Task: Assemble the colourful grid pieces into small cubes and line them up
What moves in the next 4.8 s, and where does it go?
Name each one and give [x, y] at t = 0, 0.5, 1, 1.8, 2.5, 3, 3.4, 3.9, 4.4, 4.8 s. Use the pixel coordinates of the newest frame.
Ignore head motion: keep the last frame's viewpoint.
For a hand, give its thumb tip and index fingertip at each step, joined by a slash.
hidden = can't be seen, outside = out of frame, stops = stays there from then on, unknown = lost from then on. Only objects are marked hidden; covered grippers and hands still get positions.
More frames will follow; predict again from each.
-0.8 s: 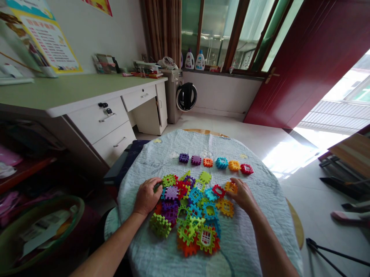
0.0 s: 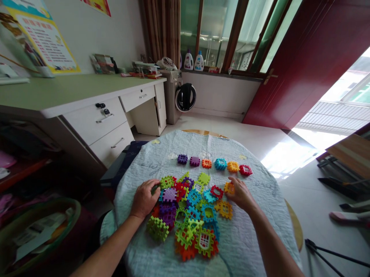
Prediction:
yellow grid piece: [229, 189] [234, 165] stops
right hand: [229, 192]/[227, 179] [239, 170]/[233, 161] [235, 172]/[230, 158] [233, 171]/[227, 163] [234, 170]/[228, 156] [225, 191]/[225, 188] stops

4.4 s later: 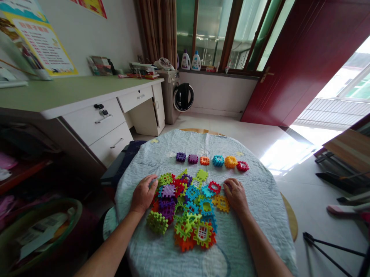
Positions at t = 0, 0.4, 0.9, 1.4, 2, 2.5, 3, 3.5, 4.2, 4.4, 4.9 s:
red frame piece: [214, 187] [214, 187] [214, 187] [218, 183] [221, 187] stops
solid light blue piece: [207, 192] [207, 192] [207, 192] [207, 192] [207, 192] [207, 192] [207, 192] [207, 192] [208, 190] [211, 185] [211, 182]
right hand: [225, 185]/[223, 184] [225, 185]/[223, 184] [226, 188]/[222, 184] [220, 186]/[217, 186] [225, 185]/[224, 182] [210, 178]/[206, 172] [205, 183]/[201, 176] [221, 193]/[223, 187] [214, 196]/[208, 193] [214, 186]/[213, 181] [224, 209]/[218, 196]

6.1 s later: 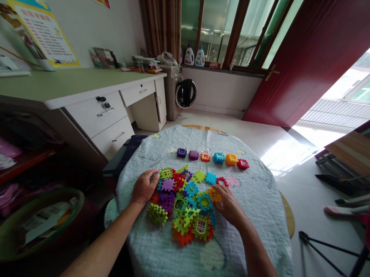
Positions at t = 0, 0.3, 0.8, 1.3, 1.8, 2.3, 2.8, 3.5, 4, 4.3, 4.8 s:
yellow window frame piece: [216, 196] [217, 197] [216, 199] [222, 198] [224, 197] [230, 197] [237, 197] [223, 197] stops
yellow window frame piece: [213, 193] [215, 198] [215, 200] [220, 199] stops
left hand: [159, 175]/[159, 173] [158, 175]/[158, 173] [158, 175]/[159, 173] [158, 175]/[159, 173] [158, 175]/[159, 173] [158, 175]/[159, 173] [159, 175]/[159, 173] [158, 175]/[159, 172] [151, 180]/[157, 172] stops
right hand: [218, 203]/[210, 187] [218, 203]/[212, 187] [219, 201]/[211, 188] [221, 202]/[221, 188] [219, 198]/[224, 192] [227, 194]/[227, 196] [236, 199]/[241, 191] [219, 199]/[223, 190] [218, 199]/[223, 191] [219, 199]/[223, 191] [220, 201]/[224, 194]

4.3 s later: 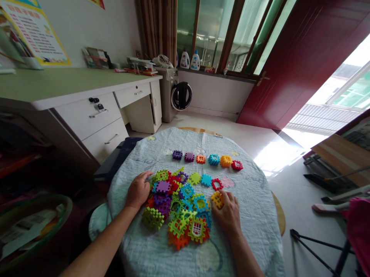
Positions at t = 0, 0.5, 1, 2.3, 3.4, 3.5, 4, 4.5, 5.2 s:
yellow window frame piece: [217, 199] [218, 200] [218, 200] [229, 157] stops
yellow window frame piece: [217, 201] [217, 201] [218, 201] [228, 159] [226, 161] stops
left hand: [146, 183]/[152, 174] [146, 183]/[152, 174] [146, 183]/[152, 174] [144, 181]/[148, 184] stops
right hand: [214, 201]/[218, 192] [215, 202]/[219, 195] [216, 202]/[220, 199] [232, 162]/[227, 154] [221, 182]/[219, 174] [221, 182]/[220, 177] [222, 181]/[221, 178] stops

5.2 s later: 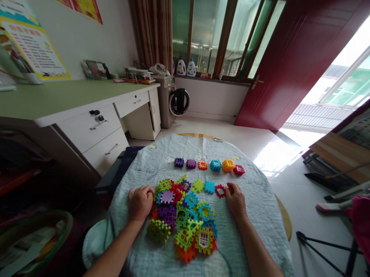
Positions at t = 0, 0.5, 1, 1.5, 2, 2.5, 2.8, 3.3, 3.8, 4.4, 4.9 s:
light blue grid piece: [191, 200] [191, 200] [191, 200] [191, 200] [191, 200] [191, 200] [191, 200] [191, 200] [198, 201] [207, 202] [215, 187]
right hand: [227, 189]/[226, 185] [227, 189]/[226, 185] [227, 188]/[226, 185] [227, 188]/[226, 186] [227, 188]/[225, 186] [226, 188]/[224, 186] [216, 188]/[214, 184] [197, 197]/[197, 191] [211, 194]/[210, 194] [216, 209]/[211, 204] [220, 195]/[214, 181]

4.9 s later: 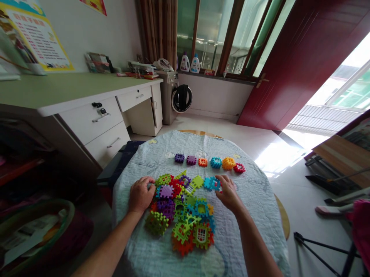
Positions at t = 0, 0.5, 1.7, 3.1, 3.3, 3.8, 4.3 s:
solid light blue piece: [208, 184] [209, 184] [217, 161] stops
light blue grid piece: [214, 184] [210, 182] [218, 159] stops
right hand: [219, 192]/[214, 178] [210, 189]/[209, 177] [222, 165]/[218, 156] [215, 180]/[213, 172] [221, 193]/[219, 189] [222, 196]/[219, 195] [191, 190]/[188, 185]

